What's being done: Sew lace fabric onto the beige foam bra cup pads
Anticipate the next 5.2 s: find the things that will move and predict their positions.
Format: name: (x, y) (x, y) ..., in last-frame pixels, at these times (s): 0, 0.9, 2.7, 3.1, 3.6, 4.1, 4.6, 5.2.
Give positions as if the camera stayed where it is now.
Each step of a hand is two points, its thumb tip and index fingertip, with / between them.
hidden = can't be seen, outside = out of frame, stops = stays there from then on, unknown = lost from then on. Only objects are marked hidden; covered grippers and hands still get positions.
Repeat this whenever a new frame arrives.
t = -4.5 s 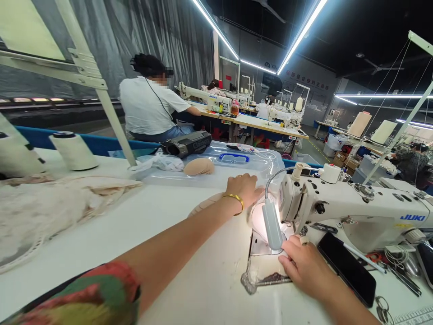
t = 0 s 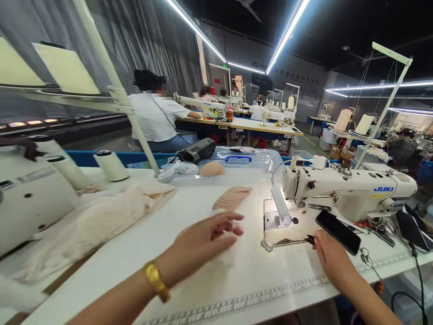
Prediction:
beige teardrop foam pad: (199, 230) (199, 230) (199, 230) (208, 217) (259, 244) (254, 223) (271, 228) (275, 229)
white lace fabric piece: hidden (265, 246) (264, 278) (268, 274) (265, 277) (257, 230) stops
white lace fabric piece: (222, 253) (137, 268) stops
orange-handled thread snips: (315, 241) (316, 242) (328, 239) stops
right hand: (316, 238)/(311, 245) (313, 245)/(312, 246) (283, 237)/(285, 250) (273, 232)/(278, 240) (269, 240)/(270, 243) (279, 230)/(266, 231) (285, 233)/(276, 239) (287, 237)/(277, 243)

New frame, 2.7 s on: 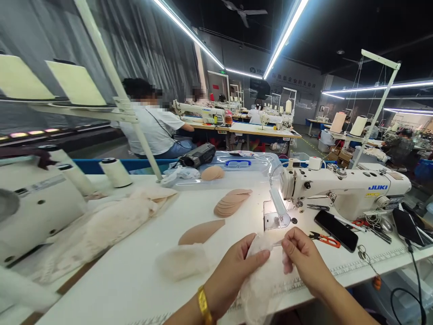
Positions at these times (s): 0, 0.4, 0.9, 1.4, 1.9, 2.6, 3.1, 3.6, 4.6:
beige teardrop foam pad: (201, 232) (210, 219) (260, 241) (254, 221) (271, 226) (275, 225) (277, 222) (275, 217) (261, 229)
white lace fabric piece: (264, 275) (268, 272) (265, 275) (257, 231) (257, 230) (256, 231) (260, 230) (267, 233) (241, 240)
left hand: (273, 248)/(266, 251) (215, 222)/(218, 223) (269, 244)/(271, 234) (245, 227)/(241, 233) (260, 234)/(263, 243) (268, 233)/(275, 237) (271, 229)/(274, 235) (273, 224)/(279, 228) (269, 275)/(276, 269)
right hand: (282, 236)/(284, 248) (273, 232)/(278, 240) (269, 239)/(270, 242) (278, 229)/(266, 231) (285, 233)/(276, 240) (287, 236)/(277, 243) (287, 233)/(279, 236) (288, 230)/(285, 235) (265, 236)/(268, 222)

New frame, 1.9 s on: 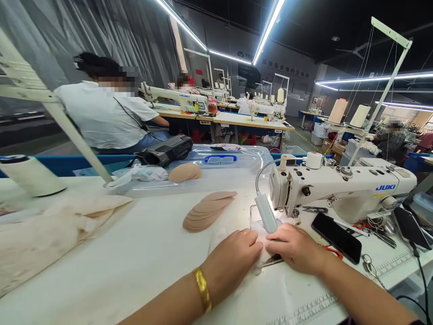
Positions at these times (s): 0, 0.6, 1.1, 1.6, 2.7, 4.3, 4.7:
beige teardrop foam pad: (260, 244) (266, 244) (269, 237) (266, 231) (244, 259) (247, 311) (262, 308)
white lace fabric piece: (244, 244) (242, 245) (248, 244) (256, 246) (219, 265) (222, 288) (245, 262)
left hand: (247, 249)/(251, 261) (257, 250)/(267, 254) (261, 243)/(266, 250) (264, 236)/(271, 241) (258, 322)/(268, 304) (240, 278)/(235, 272) (251, 308)/(262, 282)
right hand: (279, 246)/(268, 256) (281, 251)/(269, 261) (281, 245)/(271, 249) (282, 241)/(279, 247) (252, 259)/(257, 236) (273, 314)/(276, 267) (278, 303)/(280, 259)

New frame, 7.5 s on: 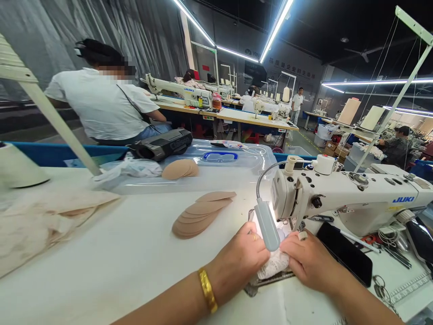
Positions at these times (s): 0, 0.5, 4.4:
beige teardrop foam pad: (271, 248) (272, 245) (259, 220)
white lace fabric piece: (272, 262) (273, 254) (266, 251)
left hand: (267, 245)/(262, 263) (271, 246)/(282, 244) (260, 240)/(265, 250)
right hand: (295, 256)/(286, 262) (294, 242)/(283, 239) (288, 252)/(282, 256)

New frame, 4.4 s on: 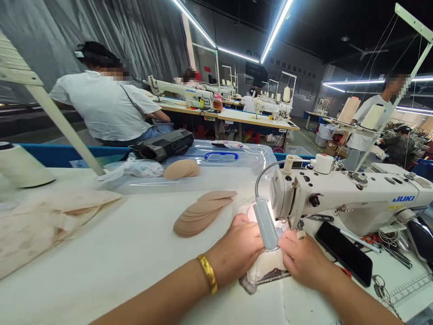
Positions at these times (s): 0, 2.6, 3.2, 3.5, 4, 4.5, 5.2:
white lace fabric piece: hidden (211, 296) (228, 320) (235, 257) (253, 258) (255, 267) (259, 259)
beige teardrop foam pad: hidden (223, 208) (225, 310) (225, 263) (257, 260) (258, 263) (261, 250)
left hand: (258, 239)/(263, 250) (226, 206)/(220, 213) outside/(260, 260) (214, 277)/(212, 291) (241, 263)/(248, 277) (251, 268)/(255, 275) unknown
right hand: (287, 252)/(280, 256) (248, 252)/(247, 265) outside (256, 275)/(243, 288) (276, 259)/(263, 268) (274, 268)/(263, 281) (282, 259)/(275, 273)

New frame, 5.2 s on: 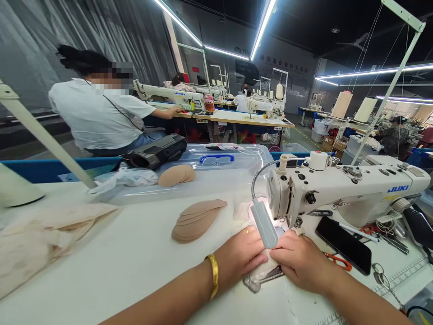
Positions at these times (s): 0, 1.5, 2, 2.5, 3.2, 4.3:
white lace fabric piece: (262, 257) (266, 261) (267, 260) (266, 259) (260, 234) outside
beige teardrop foam pad: (264, 248) (263, 234) (262, 228) (263, 224) (259, 209) outside
right hand: (285, 256)/(279, 269) (287, 251)/(284, 260) (289, 252)/(286, 261) (288, 250)/(283, 259) (285, 247)/(284, 257) outside/(246, 324)

